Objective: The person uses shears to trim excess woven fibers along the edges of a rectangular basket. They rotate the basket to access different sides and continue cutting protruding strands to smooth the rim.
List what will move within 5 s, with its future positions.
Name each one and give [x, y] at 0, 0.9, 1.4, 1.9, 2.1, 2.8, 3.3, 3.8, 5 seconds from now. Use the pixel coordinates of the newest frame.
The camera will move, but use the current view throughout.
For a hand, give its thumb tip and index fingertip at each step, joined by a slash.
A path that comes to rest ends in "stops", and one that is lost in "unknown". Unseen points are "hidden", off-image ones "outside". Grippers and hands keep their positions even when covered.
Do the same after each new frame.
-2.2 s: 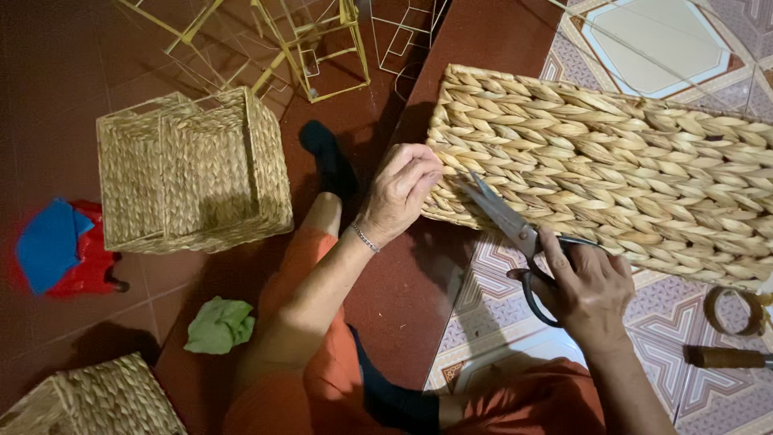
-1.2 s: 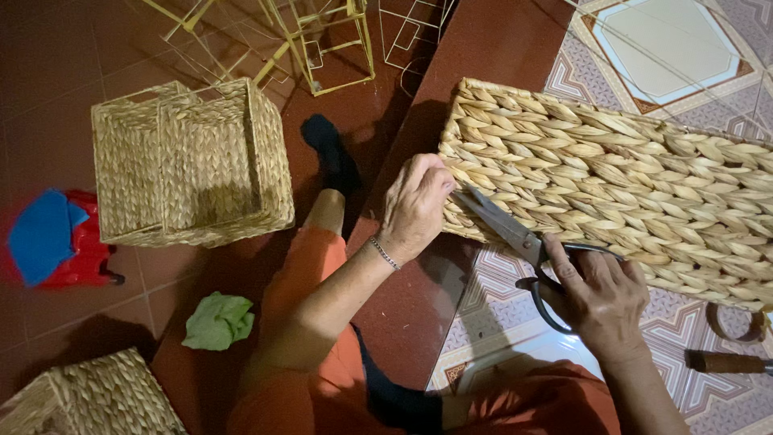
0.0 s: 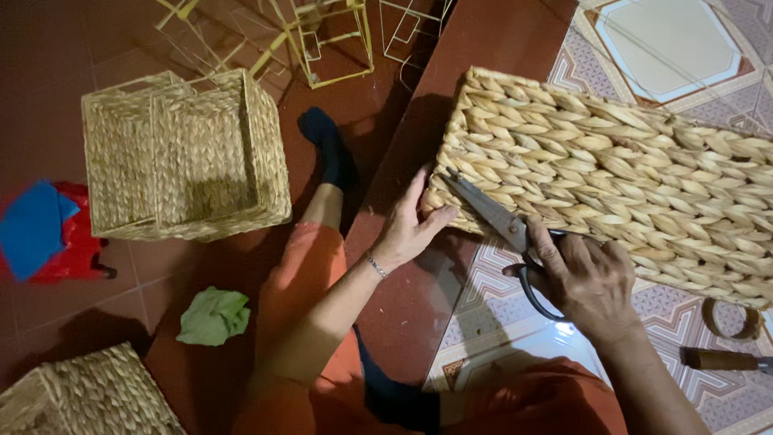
black-handled metal shears: [516, 231] [528, 227] [522, 226] [528, 228] [541, 234] [772, 354] outside outside outside
large rectangular woven basket: [606, 184] [610, 184] [611, 182] [611, 184] [612, 183] [635, 185] [644, 184] [651, 179] [639, 188]
left hand: [454, 207]/[434, 159] [462, 206]/[454, 162] [459, 206]/[450, 163] [459, 205]/[454, 166] [461, 204]/[455, 170] [455, 182]/[445, 173] [462, 151]/[454, 161] [468, 142]/[456, 151] [601, 238]/[596, 244]
right hand: [524, 268]/[534, 218] [538, 259]/[546, 211] [537, 261]/[539, 211] [576, 249]/[551, 218] [588, 253]/[559, 220] outside outside outside outside

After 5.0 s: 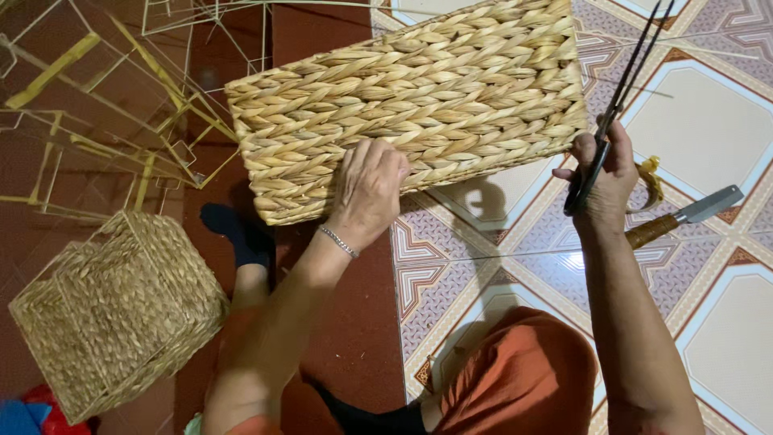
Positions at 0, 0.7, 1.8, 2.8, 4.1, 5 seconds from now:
black-handled metal shears: [605, 130] [524, 211] [488, 208] [581, 175] [560, 161] [555, 202]
large rectangular woven basket: [411, 111] [407, 104] [408, 103] [393, 86] [391, 65] [347, 143]
left hand: [397, 166]/[398, 173] [409, 167]/[407, 160] [413, 162]/[405, 156] [337, 84]/[343, 87] [275, 115]/[259, 116] [323, 118]/[297, 111]
right hand: [584, 139]/[603, 118] [516, 243]/[536, 199] [485, 239]/[503, 192] [613, 172]/[557, 174] [541, 159]/[551, 157] [570, 172]/[562, 165]

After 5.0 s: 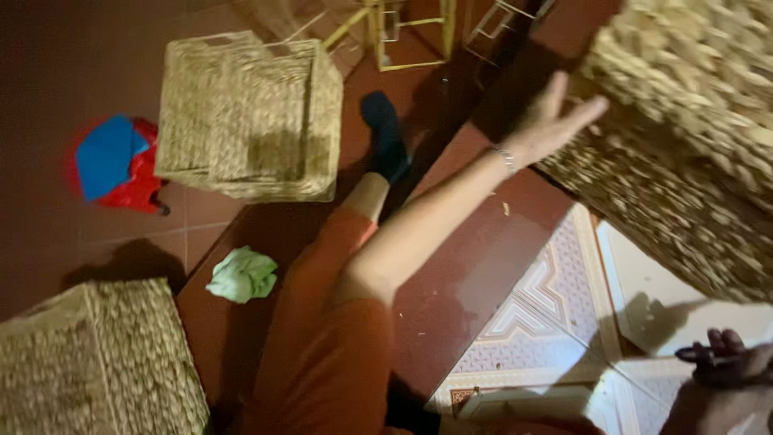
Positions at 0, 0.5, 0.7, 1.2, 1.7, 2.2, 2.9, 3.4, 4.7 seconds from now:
black-handled metal shears: [719, 359] [702, 379] [693, 380] [680, 385] [700, 384] [771, 428] outside outside outside
smaller rectangular woven basket: [275, 121] [275, 121] [284, 138] [301, 146] [384, 133] [588, 285] [685, 337] [692, 332] [708, 338]
left hand: [601, 105]/[563, 72] [383, 166]/[347, 131] [334, 184]/[303, 177] [271, 117]/[274, 135] [303, 91]/[290, 125] [464, 171]/[458, 191] [536, 231]/[534, 224] [526, 294]/[535, 288] [523, 304]/[532, 296]
right hand: outside/[764, 336] [754, 353]/[720, 338] [737, 348]/[712, 335] [717, 355]/[713, 345] [694, 370]/[709, 363] [749, 414]/[765, 401] outside outside outside

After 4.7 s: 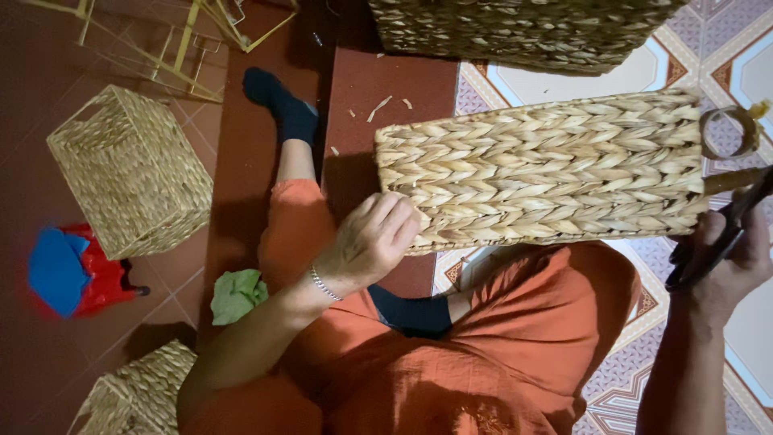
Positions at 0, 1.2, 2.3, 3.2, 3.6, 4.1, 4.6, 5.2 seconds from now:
black-handled metal shears: [727, 224] [726, 237] [720, 227] [724, 207] [714, 200] [714, 178] [705, 152] [703, 149]
smaller rectangular woven basket: [541, 172] [521, 207] [527, 202] [534, 162] [530, 157] [539, 156] [505, 134] [494, 165]
left hand: [412, 228]/[414, 217] [413, 265]/[400, 263] [430, 161]/[414, 169] [570, 192]/[567, 188] [580, 161]/[567, 164] [409, 161]/[383, 114] [377, 187]/[372, 181] [366, 141]/[360, 140]
right hand: [711, 214]/[723, 192] [676, 258]/[707, 235] [677, 248]/[703, 227] [684, 227]/[702, 207] [681, 217]/[698, 196] [692, 192]/[698, 177] [705, 169]/[676, 178] [712, 172]/[679, 151]

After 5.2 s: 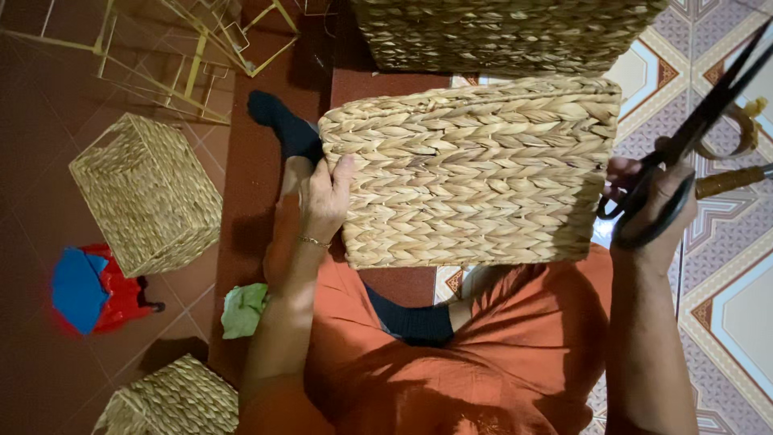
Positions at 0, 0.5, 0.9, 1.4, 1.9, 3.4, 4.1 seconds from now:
black-handled metal shears: [676, 147] [682, 160] [677, 177] [651, 198] [535, 224] [701, 176] [665, 157]
smaller rectangular woven basket: [471, 173] [474, 181] [477, 191] [479, 170] [487, 176] [491, 164] [475, 164]
left hand: [347, 156]/[343, 156] [352, 162]/[345, 173] [350, 188]/[343, 190] [351, 197]/[347, 190] [361, 220]/[353, 215] [364, 208]/[349, 203] [337, 178]/[333, 158]
right hand: [684, 170]/[656, 150] [701, 183]/[663, 156] [638, 192]/[656, 177] [615, 213]/[663, 189] [552, 267]/[555, 206] [693, 183]/[695, 168] [688, 183]/[654, 156]

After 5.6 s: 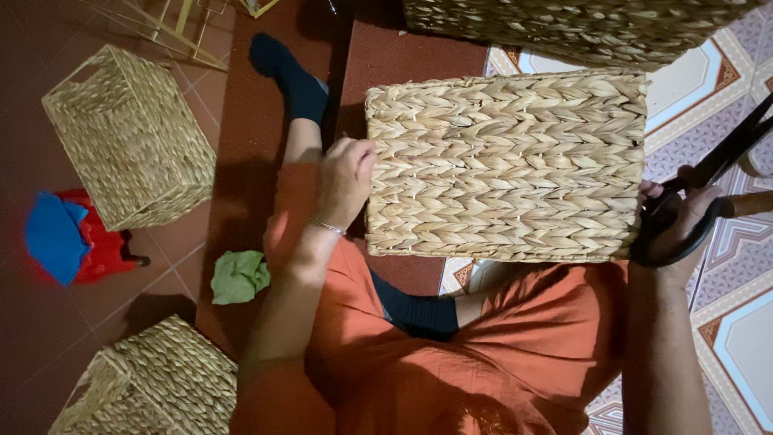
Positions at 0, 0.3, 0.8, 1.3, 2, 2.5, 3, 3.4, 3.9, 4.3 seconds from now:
black-handled metal shears: [698, 179] [700, 177] [687, 177] [699, 193] [744, 176] [743, 156] [748, 160] [716, 176] [606, 253] [581, 236]
smaller rectangular woven basket: [507, 167] [506, 167] [490, 162] [498, 150] [513, 149] [512, 135] [510, 168] stops
left hand: [370, 154]/[370, 149] [372, 146]/[370, 149] [361, 158]/[361, 154] [384, 225]/[361, 172] [374, 182]/[361, 152] [376, 124]/[357, 90] [382, 140]/[356, 108] [501, 183]/[519, 176] [504, 167]/[504, 169] [501, 171]/[504, 170]
right hand: [717, 199]/[681, 178] [713, 196]/[679, 179] [702, 191]/[669, 172] [679, 198]/[677, 187] [763, 192]/[731, 163] [731, 168]/[726, 148] [718, 178]/[724, 155] [665, 215]/[708, 182] [618, 289]/[635, 241] [590, 282]/[601, 221]

